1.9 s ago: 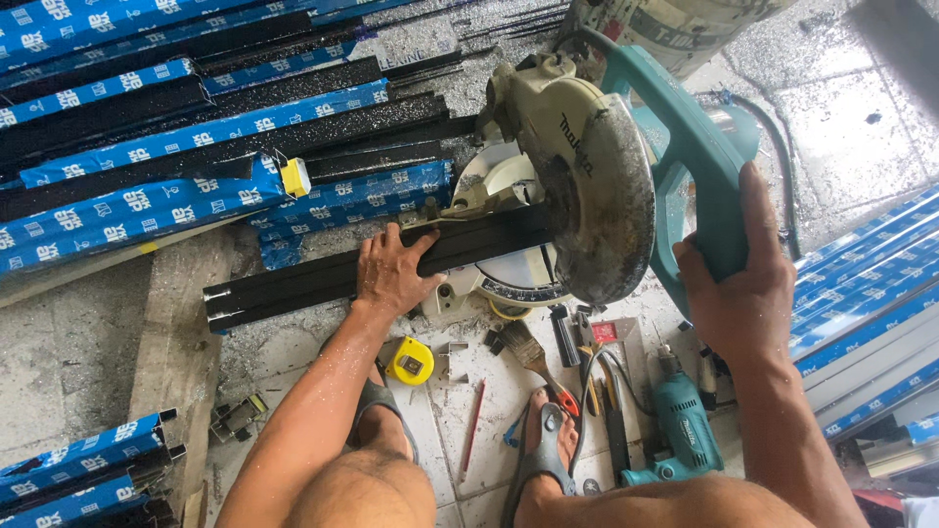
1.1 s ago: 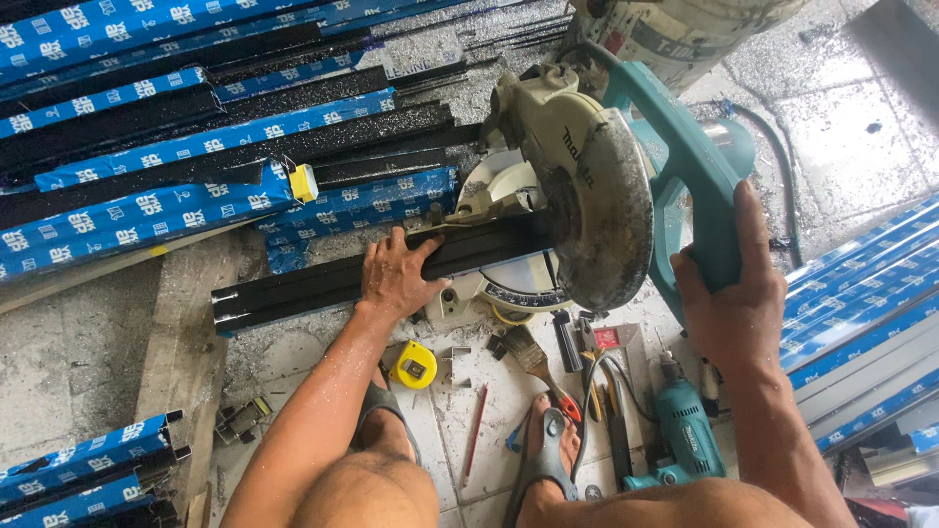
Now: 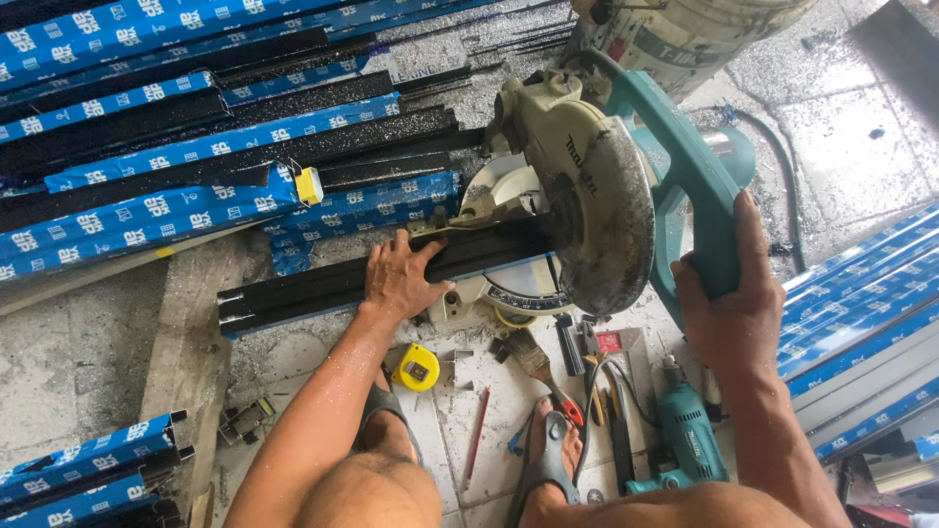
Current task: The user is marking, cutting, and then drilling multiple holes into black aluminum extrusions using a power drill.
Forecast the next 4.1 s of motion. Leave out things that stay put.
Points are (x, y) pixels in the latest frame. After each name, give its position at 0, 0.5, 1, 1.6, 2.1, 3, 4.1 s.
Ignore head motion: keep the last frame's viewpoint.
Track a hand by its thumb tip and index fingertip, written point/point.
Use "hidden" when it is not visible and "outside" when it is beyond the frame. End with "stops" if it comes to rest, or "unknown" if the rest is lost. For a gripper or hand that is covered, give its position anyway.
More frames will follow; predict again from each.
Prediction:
right hand: (682, 274)/(746, 206) (703, 244)/(765, 150) (702, 240)/(767, 141) (696, 255)/(760, 171) (690, 262)/(753, 183) (685, 271)/(747, 199) (680, 275)/(745, 207)

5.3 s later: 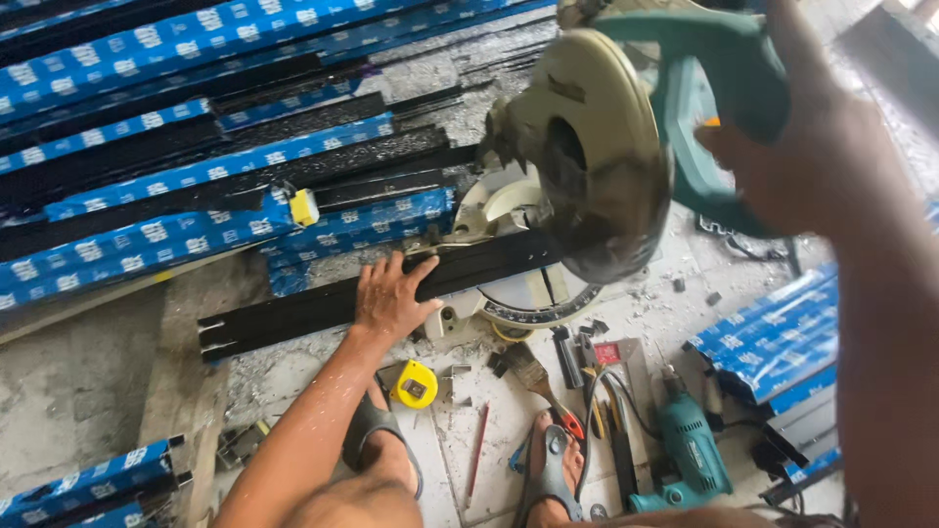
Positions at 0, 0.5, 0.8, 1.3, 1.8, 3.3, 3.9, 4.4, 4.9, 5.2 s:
long black aluminum extrusion: (379, 295) (371, 302) (370, 302) (369, 313) (377, 326) (350, 372) (354, 363) (358, 356) (353, 359) (350, 358)
metal file with black and yellow handle: (621, 452) (621, 452) (621, 452) (621, 452) (609, 378) (579, 332) (581, 335) (589, 339) (582, 351) (581, 343)
left hand: (442, 309)/(436, 261) (432, 319)/(426, 273) (426, 307)/(396, 281) (421, 340)/(409, 280) (423, 340)/(411, 301) (404, 384)/(397, 339) (408, 382)/(409, 356) (398, 381)/(416, 350) (404, 378)/(417, 347) (410, 361)/(419, 334)
right hand: (710, 141)/(766, 10) (722, 95)/(784, 77) (704, 290)/(749, 257) (594, 390)/(597, 378) (582, 418)/(614, 415) (564, 386)/(565, 383) (569, 392)/(573, 401) (572, 390)/(585, 405) (571, 402)/(570, 402) (570, 399)/(573, 410)

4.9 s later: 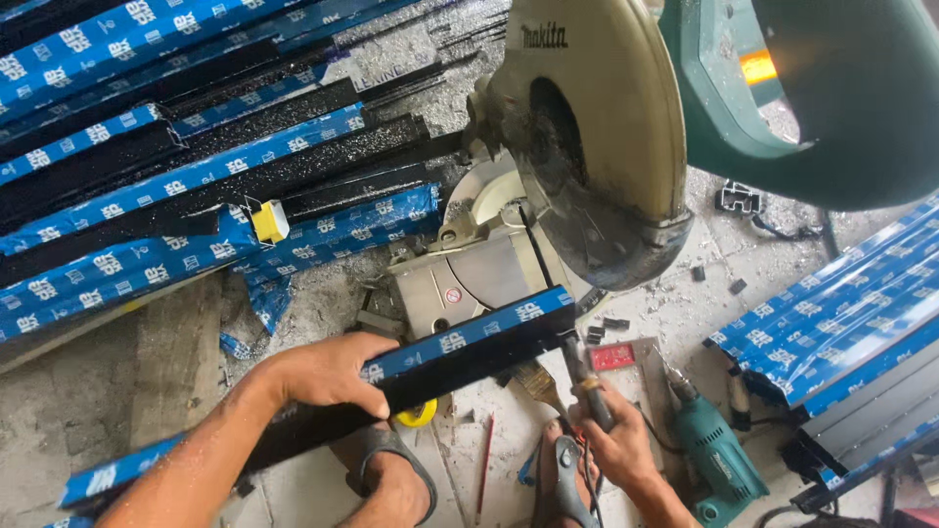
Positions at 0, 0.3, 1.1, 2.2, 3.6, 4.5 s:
long black aluminum extrusion: (330, 399) (332, 391) (346, 394) (336, 392) (272, 362) (262, 355)
metal file with black and yellow handle: (585, 384) (585, 375) (571, 366) (585, 385) (613, 390) hidden
small aluminum profile offcut: (457, 402) (457, 402) (457, 402) (457, 402) (457, 402) (468, 357)
left hand: (387, 419)/(404, 375) (398, 388)/(407, 357) (403, 398)/(405, 351) (396, 417)/(420, 381) (359, 353)/(321, 362) (432, 391)/(429, 327)
right hand: (579, 420)/(578, 419) (578, 417)/(582, 428) (562, 404)/(562, 404) (577, 423)/(574, 430) (607, 413)/(626, 419) (474, 347)/(467, 337)

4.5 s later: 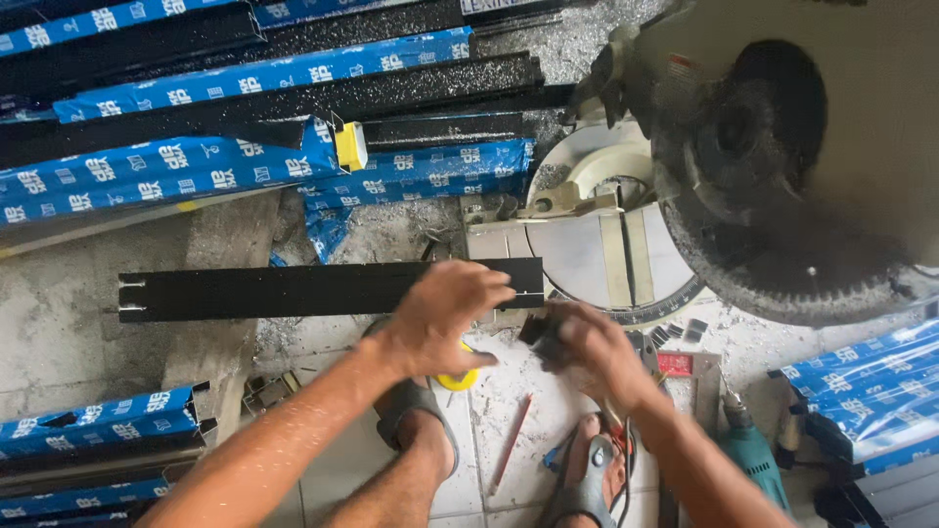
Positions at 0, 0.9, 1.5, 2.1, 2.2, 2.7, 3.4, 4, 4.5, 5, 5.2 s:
small aluminum profile offcut: (543, 340) (529, 286) (525, 286) (524, 288) (524, 287) (522, 286) (524, 276) (520, 274) (520, 274) (519, 282) (582, 299)
red pencil: (511, 443) (511, 443) (525, 429) (604, 386) (605, 397) (659, 405) (526, 343) (519, 329) (523, 331) (530, 335) (569, 373)
left hand: (495, 366)/(511, 301) (531, 321)/(541, 262) (530, 323)/(534, 257) (529, 321)/(534, 256) (530, 321)/(534, 256) (528, 319)/(531, 254) (529, 305)/(532, 254) (516, 298)/(526, 251) (515, 299)/(526, 251) (526, 320)/(528, 242) (458, 328)/(462, 256)
right hand: (557, 333)/(542, 317) (533, 445)/(515, 424) (555, 440)/(545, 434) (577, 413)/(556, 429) (575, 409)/(554, 413) (604, 369)/(584, 342) (518, 319)/(519, 312) (518, 307)/(516, 311) (517, 305)/(519, 304) (522, 319)/(521, 310) (565, 344)/(556, 355)

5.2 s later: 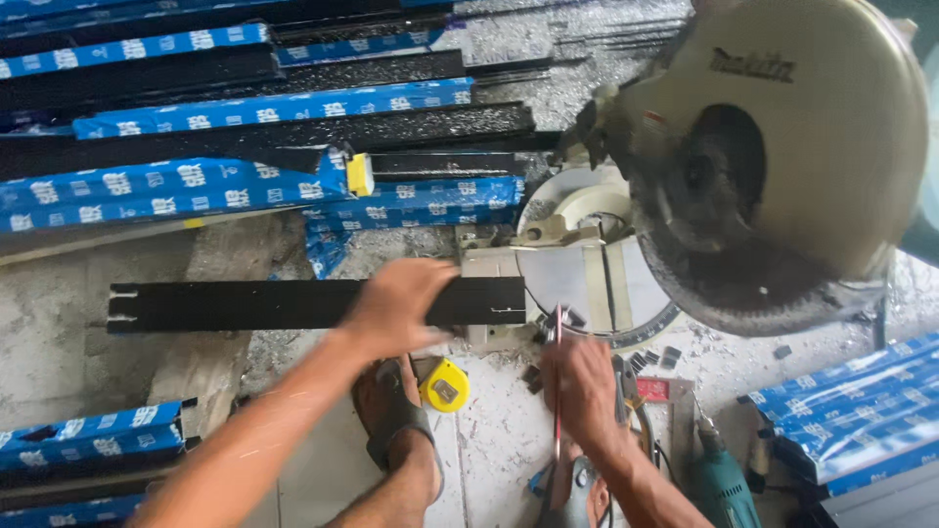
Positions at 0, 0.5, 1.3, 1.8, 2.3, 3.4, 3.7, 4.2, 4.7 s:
long black aluminum extrusion: (317, 305) (383, 293) (428, 286) (424, 287) (420, 286) (418, 285) (417, 284) (409, 288) (400, 290)
Makita miter saw: (719, 183) (719, 183) (729, 193) (696, 236) (687, 240) stops
small aluminum profile offcut: (566, 323) (522, 435) stops
red pencil: (558, 384) (465, 493) stops
left hand: (450, 348)/(457, 278) (429, 323)/(451, 279) (472, 317)/(498, 264) (475, 317)/(501, 266) (474, 317)/(499, 266) (471, 316)/(499, 267) (469, 317)/(495, 267) (462, 319)/(471, 274) (451, 322)/(460, 276)
right hand: (551, 363)/(542, 374) (584, 460)/(558, 426) outside (843, 364)/outside (814, 372)/(930, 313) (803, 376)/(916, 323) (801, 375)/(915, 324) (800, 383)/(916, 329) (804, 384)/(920, 328)

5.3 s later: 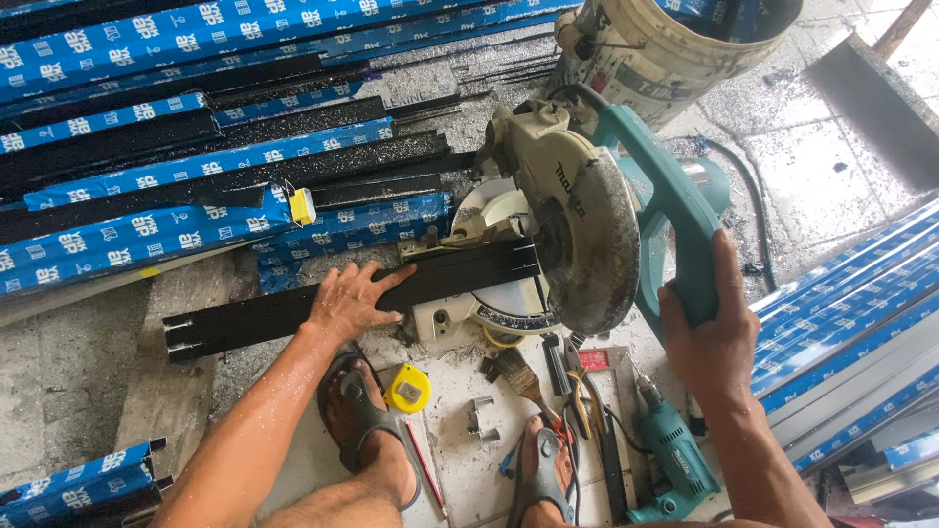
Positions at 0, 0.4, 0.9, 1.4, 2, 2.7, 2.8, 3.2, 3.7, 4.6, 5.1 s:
left hand: (403, 321)/(401, 285) (403, 321)/(402, 286) (404, 321)/(406, 281) (400, 320)/(405, 280) (403, 322)/(402, 286) (400, 321)/(408, 278) (400, 321)/(405, 281) (401, 321)/(409, 277) (404, 321)/(413, 276) (406, 321)/(422, 270) (408, 321)/(425, 268)

